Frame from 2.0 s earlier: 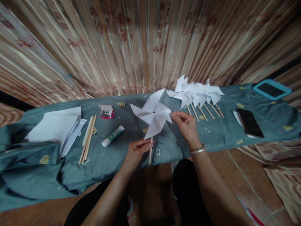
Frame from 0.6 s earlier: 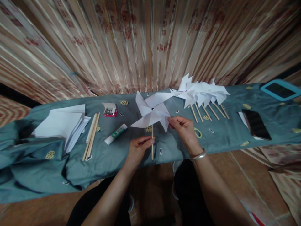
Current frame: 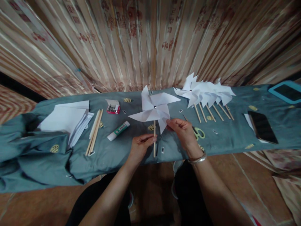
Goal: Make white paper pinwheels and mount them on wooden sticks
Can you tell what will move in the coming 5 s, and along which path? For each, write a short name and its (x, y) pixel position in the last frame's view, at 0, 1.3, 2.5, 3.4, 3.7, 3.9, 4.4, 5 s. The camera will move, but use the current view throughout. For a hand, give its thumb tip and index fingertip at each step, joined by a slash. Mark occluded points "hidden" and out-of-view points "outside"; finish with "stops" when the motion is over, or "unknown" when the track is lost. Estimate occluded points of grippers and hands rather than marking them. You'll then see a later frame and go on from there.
white paper pinwheel on a wooden stick: (155, 110) (157, 111) (162, 112) (162, 92) (159, 102) (160, 104) (164, 108) (161, 106)
left hand: (158, 138)/(157, 135) (160, 139)/(157, 136) (162, 140)/(159, 138) (165, 129)/(160, 125) (164, 132)/(160, 128) (164, 133)/(160, 130) (165, 137)/(162, 135) (160, 134)/(159, 132)
right hand: (166, 121)/(168, 127) (158, 126)/(160, 133) (183, 110)/(181, 110) (190, 103)/(179, 110) (192, 100)/(182, 106) (190, 100)/(181, 106) (185, 103)/(180, 111) (177, 106)/(177, 110)

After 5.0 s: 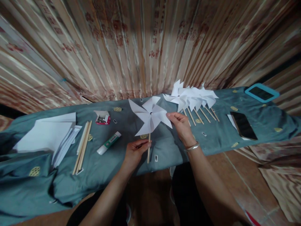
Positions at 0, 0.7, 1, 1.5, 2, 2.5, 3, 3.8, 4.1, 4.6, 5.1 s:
right hand: (166, 115)/(166, 118) (159, 120)/(160, 127) (157, 123)/(159, 129) (154, 127)/(155, 133) (157, 124)/(156, 132) (172, 114)/(172, 113) (167, 117)/(167, 121) (162, 121)/(164, 128) (159, 124)/(161, 130) (155, 126)/(158, 132) (151, 130)/(155, 137)

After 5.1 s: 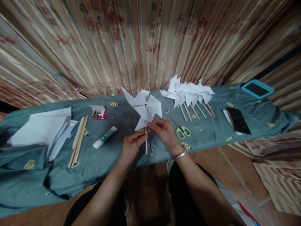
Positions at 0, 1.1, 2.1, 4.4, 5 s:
white paper pinwheel on a wooden stick: (146, 108) (152, 102) (172, 94) stops
square sheet of white paper: (39, 130) (39, 130) (39, 130) (35, 134) (102, 114)
left hand: (149, 136)/(147, 132) (154, 131)/(153, 129) (150, 129)/(150, 128) unknown
right hand: (146, 123)/(150, 131) (152, 123)/(152, 126) (176, 107)/(178, 109) (64, 120)/(66, 123) (131, 113)/(135, 115)

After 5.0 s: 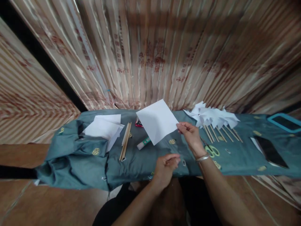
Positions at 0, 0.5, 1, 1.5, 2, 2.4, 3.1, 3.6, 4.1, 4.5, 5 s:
square sheet of white paper: (158, 121) (177, 141) (185, 149) (181, 149) (179, 149) stops
left hand: (179, 159)/(182, 158) (180, 163)/(182, 150) (183, 160)/(187, 158) (175, 162)/(175, 150) (175, 166)/(177, 154) (173, 165)/(176, 156) stops
right hand: (176, 124)/(176, 126) (194, 149)/(190, 144) (202, 160)/(195, 149) (190, 150)/(187, 150) (188, 146)/(184, 146) (186, 145)/(184, 146) stops

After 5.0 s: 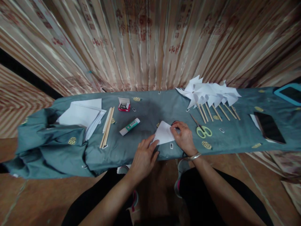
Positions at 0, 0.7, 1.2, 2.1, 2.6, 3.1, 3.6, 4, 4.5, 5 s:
left hand: (156, 152)/(159, 142) (156, 150)/(159, 141) (164, 153)/(165, 140) (169, 159)/(169, 142) (166, 158)/(169, 142) (163, 157)/(168, 141) (151, 161)/(157, 146) (144, 165)/(152, 149) (151, 151)/(149, 134) (154, 140)/(149, 127)
right hand: (172, 127)/(171, 129) (172, 127)/(171, 128) (172, 127)/(171, 128) (174, 124)/(171, 123) (178, 127)/(179, 119) (169, 133)/(179, 120) (180, 131)/(181, 123) (189, 133)/(181, 125) (169, 131)/(172, 122) (169, 131)/(167, 127)

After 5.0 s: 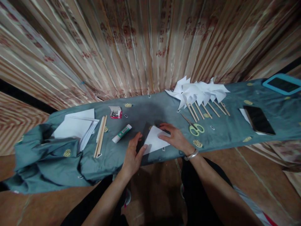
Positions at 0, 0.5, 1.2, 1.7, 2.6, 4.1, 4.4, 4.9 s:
square sheet of white paper: (155, 139) (158, 138) (160, 135) (164, 144) (163, 136) stops
left hand: (145, 145)/(140, 133) (148, 139)/(140, 129) (151, 142)/(141, 130) (151, 146)/(157, 145) (152, 143)/(152, 143) (172, 156)/(169, 139) stops
right hand: (160, 135)/(158, 130) (169, 139)/(167, 142) (164, 146)/(158, 144) (174, 152)/(166, 150) (175, 139)/(173, 134) (172, 134)/(172, 130) stops

